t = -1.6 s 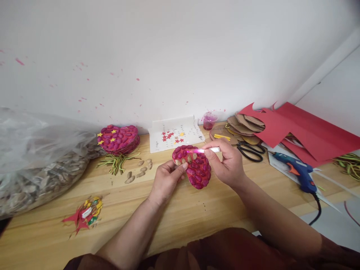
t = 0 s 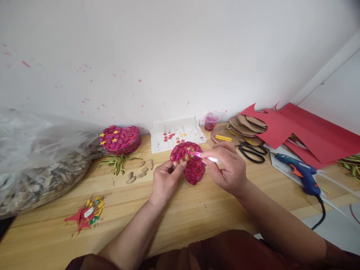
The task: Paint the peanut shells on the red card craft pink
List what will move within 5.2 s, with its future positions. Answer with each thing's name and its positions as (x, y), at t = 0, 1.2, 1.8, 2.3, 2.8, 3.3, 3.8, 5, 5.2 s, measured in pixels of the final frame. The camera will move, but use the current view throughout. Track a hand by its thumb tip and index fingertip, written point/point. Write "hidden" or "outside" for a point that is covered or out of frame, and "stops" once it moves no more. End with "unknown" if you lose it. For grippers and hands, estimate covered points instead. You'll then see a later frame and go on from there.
white-handled paintbrush with pink tip: (204, 156) (204, 155) (206, 152) (209, 149) stops
right hand: (205, 158)/(201, 157) (205, 157)/(200, 156) (209, 152)/(205, 152) (212, 148)/(208, 148) stops

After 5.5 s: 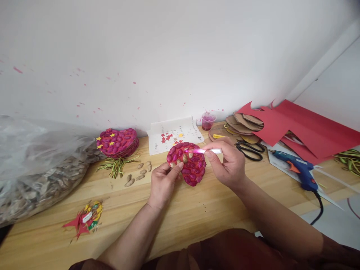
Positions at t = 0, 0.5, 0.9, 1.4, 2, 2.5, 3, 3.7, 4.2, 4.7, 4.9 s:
white-handled paintbrush with pink tip: (205, 151) (211, 147) (211, 147) (209, 150) (206, 156) (209, 152) (209, 154) (212, 147) (210, 148) (205, 155) (205, 154)
right hand: (208, 151)/(204, 150) (213, 148)/(209, 147) (214, 146)/(211, 145) (213, 149)/(209, 148) (210, 157)/(206, 157) (211, 156)/(207, 155) (212, 155)/(208, 154) (214, 149)/(210, 146) (213, 149)/(209, 148) (206, 157)/(203, 156) (207, 156)/(203, 156)

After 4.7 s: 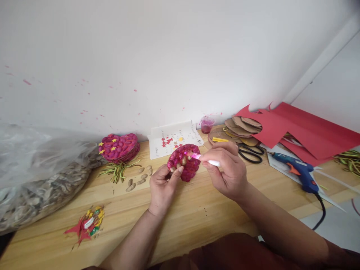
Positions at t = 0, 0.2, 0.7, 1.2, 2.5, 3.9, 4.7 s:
white-handled paintbrush with pink tip: (203, 159) (203, 158) (204, 157) (207, 155) (208, 151) (201, 163) (209, 151)
right hand: (205, 160)/(201, 160) (205, 160)/(202, 160) (206, 158)/(202, 159) (208, 155)/(204, 155) (210, 151)/(207, 151) (203, 163)/(199, 164) (211, 151)/(207, 151)

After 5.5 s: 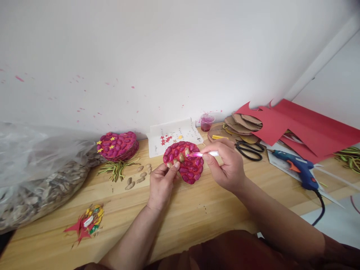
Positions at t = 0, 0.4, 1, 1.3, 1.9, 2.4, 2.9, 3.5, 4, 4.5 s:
white-handled paintbrush with pink tip: (203, 154) (205, 151) (206, 151) (208, 149) (206, 148) (205, 148) (207, 147) (205, 149) (207, 146) (214, 108)
right hand: (206, 153)/(203, 154) (207, 150)/(205, 151) (210, 146)/(207, 148) (210, 145)/(209, 147) (209, 147)/(205, 148) (208, 145)/(206, 145) (209, 146)/(209, 146) (207, 148)/(206, 149) (209, 146)/(207, 146) (215, 105)/(214, 106)

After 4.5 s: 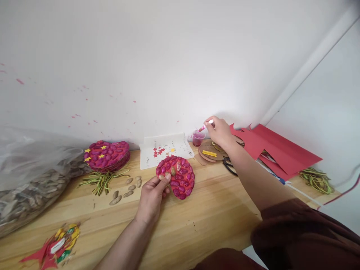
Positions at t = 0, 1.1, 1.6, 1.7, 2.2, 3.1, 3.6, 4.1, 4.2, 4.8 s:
white-handled paintbrush with pink tip: (205, 126) (209, 129) (198, 158) (196, 159) (199, 157) (199, 161) (195, 168) (199, 161) stops
right hand: (206, 124)/(205, 125) (210, 122)/(208, 127) (197, 154)/(198, 158) (197, 155)/(198, 158) (199, 154)/(199, 156) (199, 160)/(198, 161) (193, 170)/(192, 171) (199, 161)/(199, 162) (200, 159)/(200, 160) (201, 156)/(200, 158)

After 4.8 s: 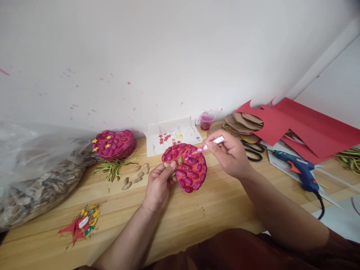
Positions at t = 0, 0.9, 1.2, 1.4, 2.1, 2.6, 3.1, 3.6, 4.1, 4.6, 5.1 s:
white-handled paintbrush with pink tip: (208, 146) (208, 144) (202, 200) (203, 180) (206, 145) (199, 152) (199, 149) (201, 149) (196, 156) stops
right hand: (209, 142)/(208, 144) (209, 143)/(208, 144) (200, 177)/(196, 182) unknown

